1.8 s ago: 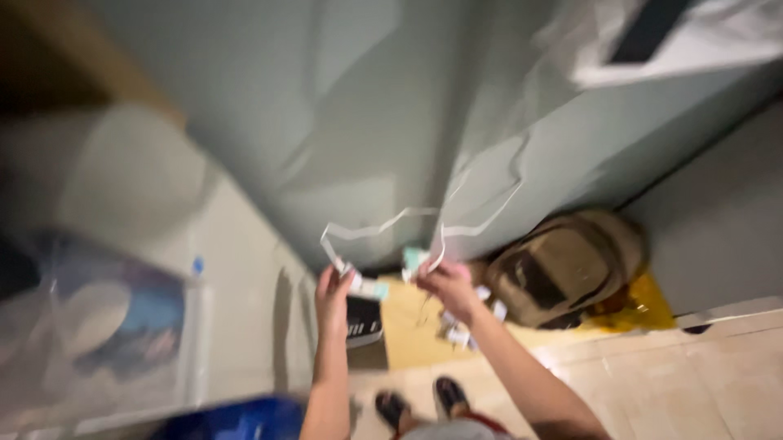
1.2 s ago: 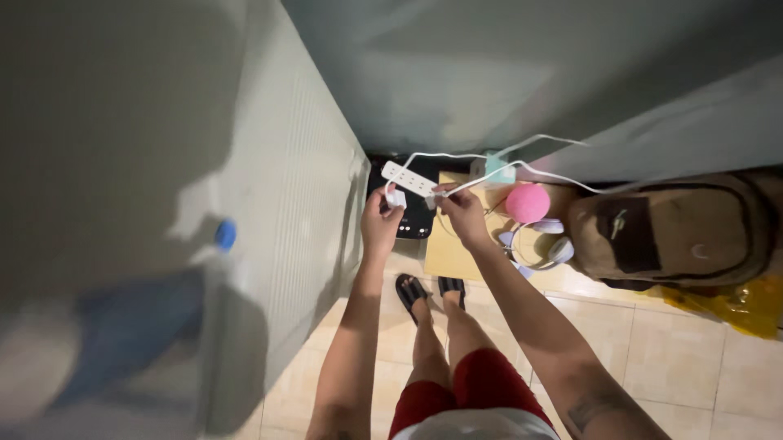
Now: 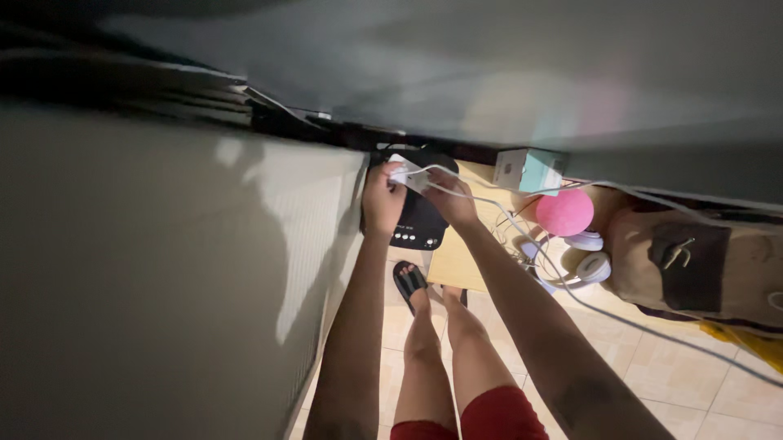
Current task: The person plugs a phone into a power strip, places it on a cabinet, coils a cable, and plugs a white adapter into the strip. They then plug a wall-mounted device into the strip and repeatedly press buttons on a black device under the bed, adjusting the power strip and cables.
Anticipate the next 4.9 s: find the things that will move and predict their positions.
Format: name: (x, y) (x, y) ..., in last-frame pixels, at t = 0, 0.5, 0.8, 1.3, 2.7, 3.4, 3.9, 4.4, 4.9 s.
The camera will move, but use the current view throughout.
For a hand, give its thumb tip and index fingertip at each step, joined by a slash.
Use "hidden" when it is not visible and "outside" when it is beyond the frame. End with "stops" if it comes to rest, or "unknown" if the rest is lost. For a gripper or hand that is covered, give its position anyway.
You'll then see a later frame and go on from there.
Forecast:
left hand: (401, 182)/(398, 164) (398, 172)/(400, 160) (401, 174)/(402, 160) (404, 172)/(398, 153) (401, 168)/(400, 156) (411, 244)/(392, 224) (502, 353)/(500, 322) outside unknown
right hand: (426, 192)/(430, 174) (427, 200)/(437, 174) (422, 191)/(429, 172) (423, 190)/(427, 179) (409, 179)/(411, 174) (449, 252)/(469, 223) (585, 391)/(630, 367) outside unknown

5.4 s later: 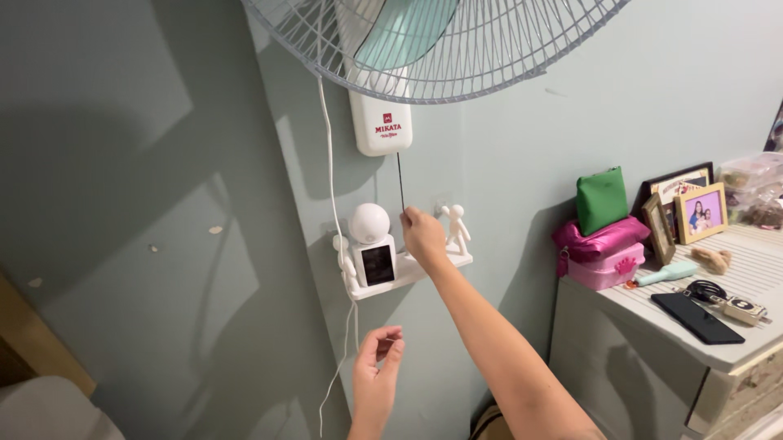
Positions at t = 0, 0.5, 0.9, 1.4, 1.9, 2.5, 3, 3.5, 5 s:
left hand: (400, 344)/(400, 332) (408, 317)/(407, 308) (400, 300)/(400, 291) (403, 298)/(403, 291) (401, 302)/(402, 296) (392, 312)/(393, 306) (372, 321)/(373, 314) (362, 326)/(364, 320) outside
right hand: (404, 218)/(409, 222) (411, 223)/(418, 231) (409, 225)/(417, 230) (408, 230)/(418, 236) (409, 242)/(417, 248) (395, 262)/(371, 242) (394, 265)/(370, 242) (424, 296)/(416, 269) outside

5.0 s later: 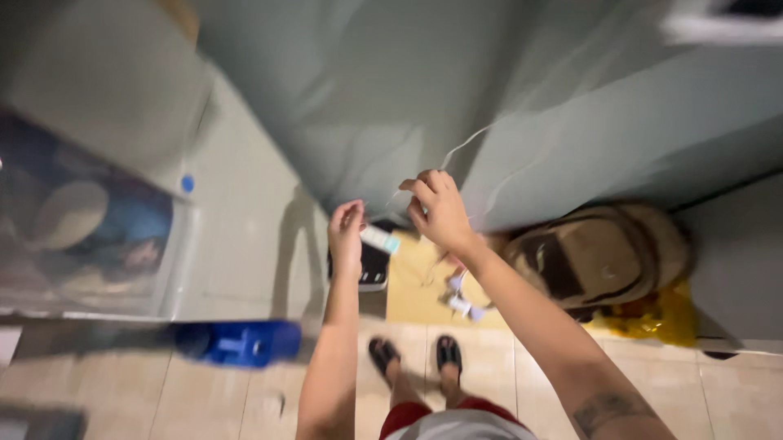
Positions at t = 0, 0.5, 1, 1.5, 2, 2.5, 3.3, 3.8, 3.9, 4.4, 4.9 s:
white and teal power strip: (378, 238) (378, 238) (378, 238) (378, 238) (369, 227) (371, 232) (365, 226) (363, 209) stops
white plug with thick cord: hidden (349, 219) (349, 213) (343, 197) (337, 176) stops
left hand: (358, 208)/(360, 205) (341, 278)/(341, 275) (354, 275)/(356, 274) (354, 265)/(357, 266) (357, 266)/(358, 264) (356, 264)/(358, 267) (358, 265)/(361, 267) (363, 263)/(365, 264) (363, 262)/(365, 263) (357, 274)/(359, 277) (358, 279)/(360, 279)
right hand: (418, 203)/(405, 187) (370, 246)/(368, 241) (350, 222)/(354, 221) (350, 218)/(353, 219) (397, 240)/(404, 231) (399, 244)/(401, 240) (393, 238)/(393, 235) (394, 235)/(400, 224) (398, 247)/(403, 235) (399, 257)/(401, 242) (377, 235)/(383, 211)

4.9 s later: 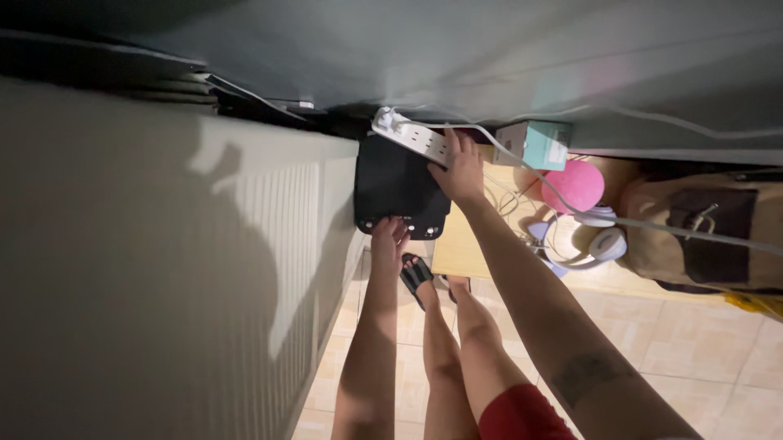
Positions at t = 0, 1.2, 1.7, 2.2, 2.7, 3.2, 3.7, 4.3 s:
white and teal power strip: (420, 139) (492, 159) (498, 175) (488, 173) (491, 174) (494, 181) stops
black appliance cover: (401, 178) (412, 166) (421, 159) (418, 169) (416, 166) (421, 138) (420, 146) (420, 168)
black power cable with plug: hidden hidden hidden hidden hidden hidden (395, 195) (397, 229)
teal and white box: (533, 144) (542, 157) stops
left hand: (394, 220)/(396, 218) (391, 194)/(390, 194) (385, 180)/(388, 175) (388, 205)/(386, 193) (388, 200)/(392, 212) (380, 143)/(394, 158) (383, 147)/(389, 165) (382, 187)/(368, 173)
right hand: (431, 167)/(447, 126) (491, 194)/(520, 171) (489, 205)/(516, 189) (490, 205)/(509, 183) (492, 205)/(516, 184) (414, 203)/(415, 184) (401, 217)/(396, 216) (400, 243)/(399, 244)

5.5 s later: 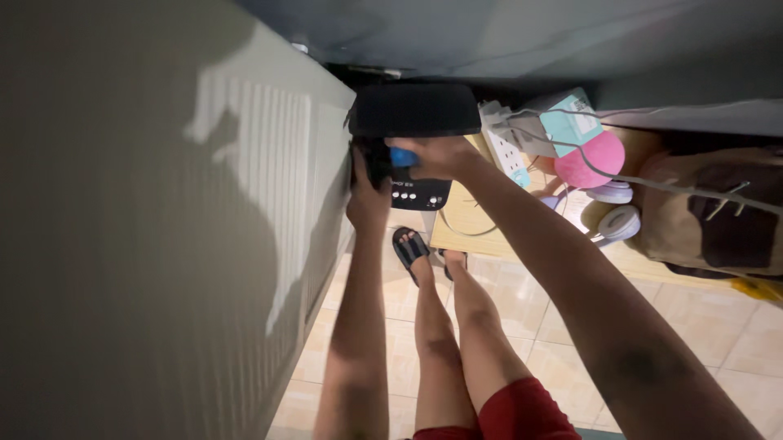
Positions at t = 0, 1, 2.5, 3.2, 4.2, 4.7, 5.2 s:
black appliance cover: (415, 111) (413, 111) (406, 82) (411, 166) (404, 136) stops
black power cable with plug: (376, 164) (391, 158) (364, 207) (360, 203) (413, 252) (423, 246) (460, 218)
left hand: (388, 183)/(356, 154) (403, 167)/(384, 155) (378, 207)/(357, 213) (383, 201)/(357, 183) (427, 268)/(417, 264) (405, 253)/(424, 256) (452, 227)/(459, 229)
right hand: (417, 179)/(390, 143) (421, 173)/(414, 138) (423, 95)/(425, 74) (461, 187)/(485, 161) (444, 147)/(457, 154) (474, 198)/(464, 208) (480, 237)/(481, 230)

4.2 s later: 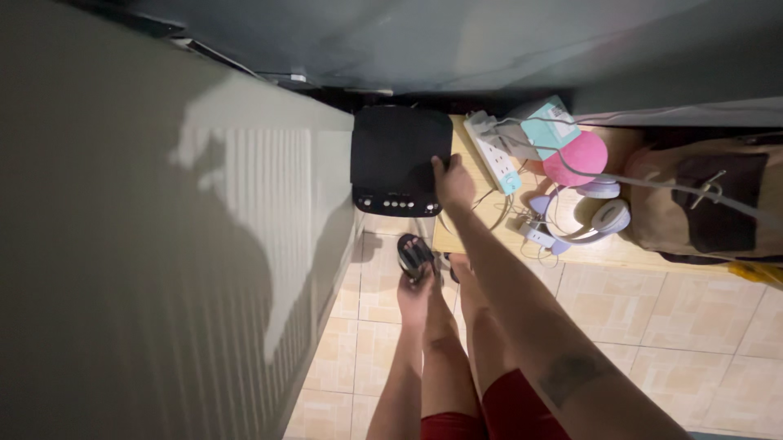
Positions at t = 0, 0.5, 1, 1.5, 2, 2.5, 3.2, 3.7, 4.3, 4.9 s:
black power cable with plug: (415, 257) (425, 251) (457, 222) (461, 218) (470, 222) (465, 215) (472, 209) stops
left hand: (428, 271)/(419, 268) (408, 258)/(426, 259) (449, 231)/(456, 232) (461, 221)/(465, 229) (490, 237)/(484, 232) (472, 245)/(469, 237) (431, 254)/(427, 247) (400, 280)/(396, 271) (373, 297)/(374, 290) (383, 299)/(384, 292)
right hand: (436, 157)/(450, 163) (468, 202)/(460, 212) (474, 239)/(476, 232) (514, 198)/(517, 194) (505, 172)/(512, 170) (493, 161)/(499, 161) (496, 234)/(507, 224) (423, 228)/(418, 199) (429, 237)/(417, 203) (406, 238)/(397, 206)

